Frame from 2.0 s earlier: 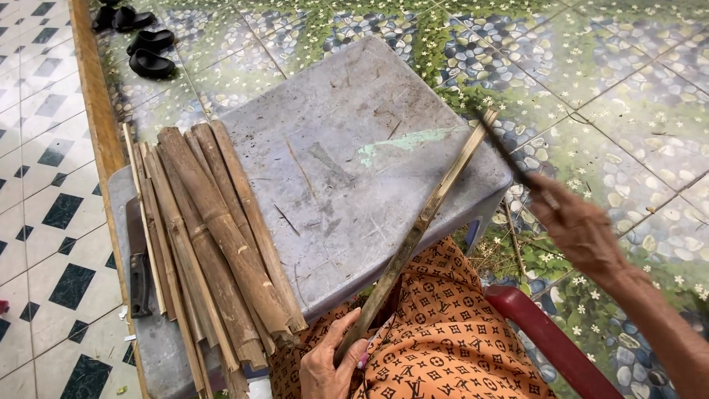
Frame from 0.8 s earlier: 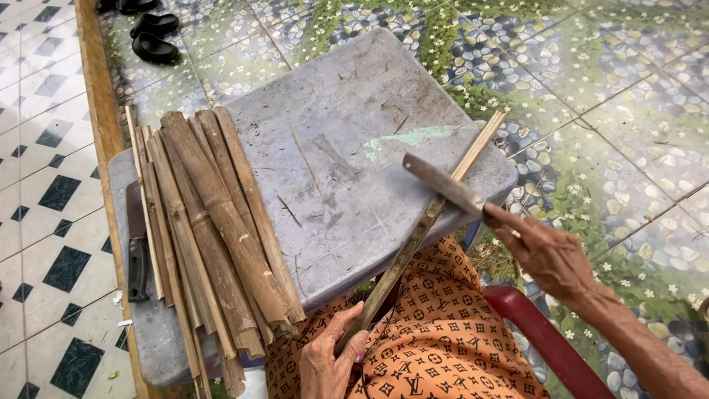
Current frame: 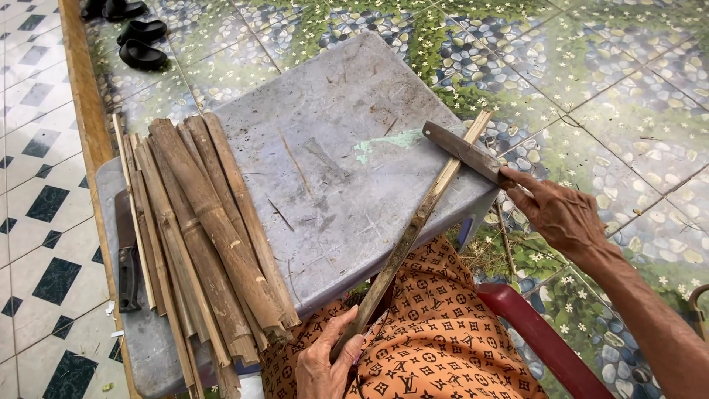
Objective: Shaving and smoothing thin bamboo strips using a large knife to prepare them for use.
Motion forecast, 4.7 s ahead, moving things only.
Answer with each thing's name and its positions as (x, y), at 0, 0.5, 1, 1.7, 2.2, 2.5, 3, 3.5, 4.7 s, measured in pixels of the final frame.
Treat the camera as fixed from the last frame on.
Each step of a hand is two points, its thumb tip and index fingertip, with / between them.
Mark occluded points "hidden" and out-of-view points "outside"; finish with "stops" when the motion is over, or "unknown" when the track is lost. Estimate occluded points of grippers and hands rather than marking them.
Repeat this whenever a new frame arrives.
thin bamboo strip: (411, 233) (412, 235) (412, 234) (410, 233) (409, 233) (408, 235) (408, 236) (433, 240) (519, 225)
large knife with orange-brown handle: (487, 166) (541, 135) (497, 164) (509, 117) (494, 171) (491, 177) (527, 157) (437, 211) hidden
left hand: (358, 337)/(353, 307) (357, 341)/(354, 314) (360, 342)/(354, 312) (356, 336)/(353, 306) (353, 339)/(349, 309) (354, 339)/(350, 308) (351, 336)/(345, 307) (362, 334)/(347, 305) (457, 299)/(446, 242)
right hand: (515, 195)/(508, 169) (560, 158)/(559, 148) (526, 195)/(520, 171) (523, 135)/(520, 126) (529, 202)/(519, 179) (532, 211)/(521, 185) (554, 189)/(551, 168) (474, 232)/(469, 190) unknown

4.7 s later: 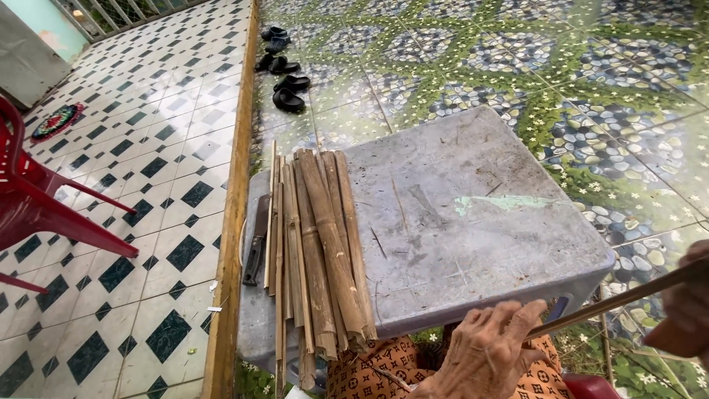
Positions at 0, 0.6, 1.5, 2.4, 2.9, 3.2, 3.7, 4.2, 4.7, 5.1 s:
thin bamboo strip: (626, 298) (591, 272) (524, 269) (517, 277) (521, 297) (519, 280) (522, 276) stops
large knife with orange-brown handle: hidden (639, 236) (621, 260) (614, 248) (609, 291) (515, 303) (529, 290) (503, 310) (523, 286) (538, 275)
left hand: (545, 355)/(542, 297) (509, 352)/(514, 334) (451, 345)/(451, 343) (446, 351)/(449, 348) (447, 356)/(446, 361) (444, 343)/(441, 354) (446, 351)/(441, 349) (444, 350)/(443, 340) (444, 351)/(444, 331) (450, 353)/(444, 337)

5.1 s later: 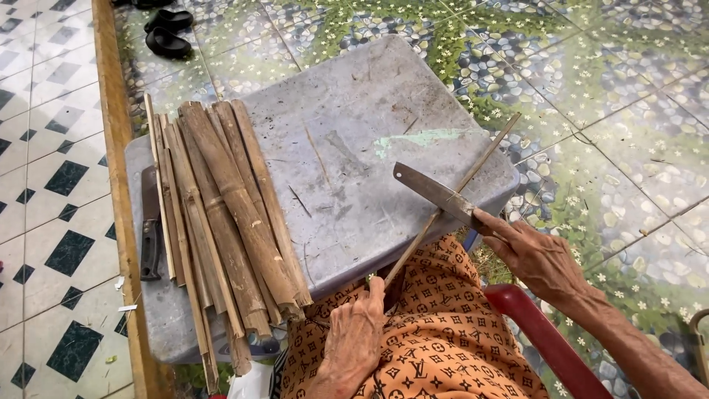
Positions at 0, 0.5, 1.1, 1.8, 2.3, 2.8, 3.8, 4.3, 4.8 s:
thin bamboo strip: (443, 208) (437, 218) (428, 208) (436, 213) (443, 197) (438, 206) (436, 205) (426, 206) (431, 209)
large knife with orange-brown handle: (455, 206) (528, 153) (552, 179) (589, 152) (558, 157) (557, 160) (451, 208) (429, 230) (506, 170)
left hand: (384, 299)/(376, 285) (382, 304)/(376, 285) (378, 291)/(371, 266) (386, 294)/(378, 264) (358, 289)/(372, 257) (379, 292)/(374, 258) stops
right hand: (497, 243)/(486, 211) (546, 184)/(547, 160) (562, 193)/(556, 177) (588, 179)/(611, 142) (576, 197)/(580, 169) (570, 195)/(572, 170) (488, 244)/(478, 215) (472, 258)/(457, 228) (524, 205)/(524, 179)

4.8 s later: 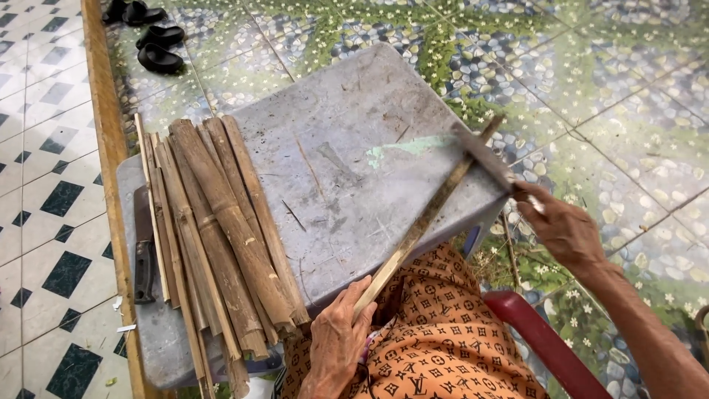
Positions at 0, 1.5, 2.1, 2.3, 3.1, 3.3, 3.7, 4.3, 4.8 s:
thin bamboo strip: (425, 217) (439, 230) (443, 220) (446, 223) (447, 221) (447, 220) (451, 217) (449, 221) (448, 223)
large knife with orange-brown handle: (500, 174) (551, 186) (489, 208) (518, 186) (476, 214) (493, 199) (498, 201) (534, 182) (477, 221)
right hand: (520, 209)/(519, 183) (563, 198)/(556, 171) (519, 222)/(505, 193) (530, 207)/(519, 181) (504, 231)/(493, 205) (512, 221)/(502, 194) (513, 221)/(503, 193) (547, 195)/(544, 166) (510, 240)/(495, 212)

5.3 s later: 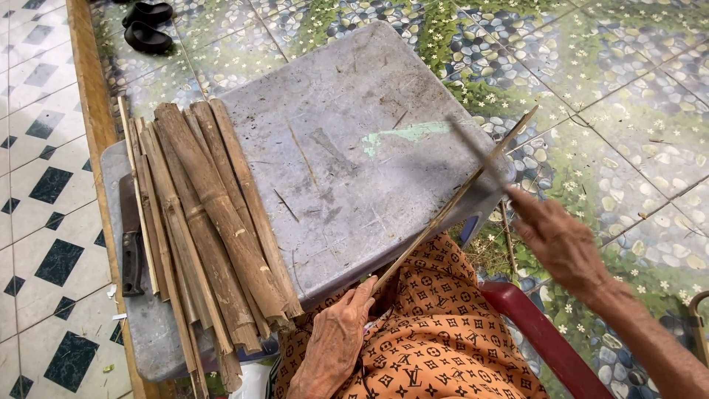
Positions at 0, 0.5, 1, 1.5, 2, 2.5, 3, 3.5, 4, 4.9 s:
large knife with orange-brown handle: (496, 177) (458, 208) (479, 201) (476, 195) (487, 187) (531, 137) (558, 117) (468, 199) (461, 209) (549, 124)
left hand: (367, 305)/(371, 273) (370, 307)/(374, 273) (379, 306)/(373, 274) (380, 307)/(376, 274) (381, 306)/(377, 275) (381, 307)/(378, 275) (379, 311)/(379, 282) (374, 287)/(392, 270) (378, 290)/(378, 266) (364, 296)/(372, 282)
right hand: (520, 224)/(512, 192) (509, 246)/(491, 219) (517, 244)/(503, 214) (515, 240)/(503, 211) (523, 223)/(513, 192) (546, 169)/(549, 143) (574, 157)/(573, 138) (508, 239)/(496, 208) (509, 245)/(495, 217) (562, 133)/(559, 105)

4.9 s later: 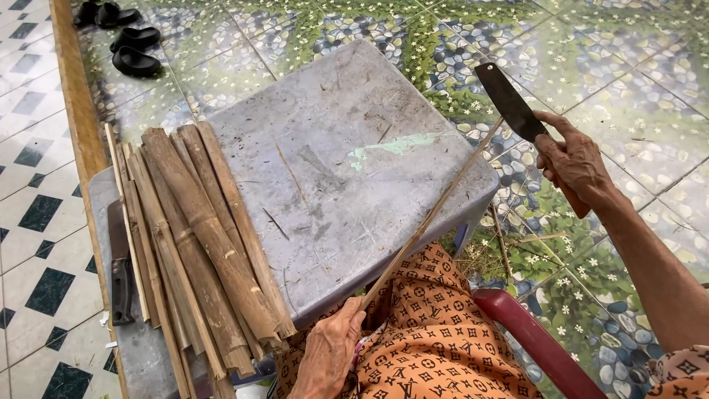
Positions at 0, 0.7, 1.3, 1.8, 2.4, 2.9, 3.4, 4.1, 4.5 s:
thin bamboo strip: (430, 217) (430, 220) (431, 216) (439, 203) stops
large knife with orange-brown handle: (528, 131) (526, 133) (480, 189) (504, 158) (484, 190) (470, 196) (454, 213) (503, 161) (457, 217)
left hand: (356, 311)/(365, 295) (361, 311)/(366, 294) (366, 317)/(359, 284) (374, 299)/(376, 294) (376, 299)/(378, 296) (379, 297)/(379, 299) (382, 295)/(381, 303) (378, 300)/(375, 278) (376, 303)/(372, 280)
right hand: (541, 139)/(537, 112) (535, 144)/(535, 115) (508, 202)/(498, 176) (519, 178)/(520, 149) (503, 211)/(500, 181) (493, 219)/(488, 189) (485, 233)/(476, 204) (516, 181)/(515, 152) (483, 233)/(474, 202)

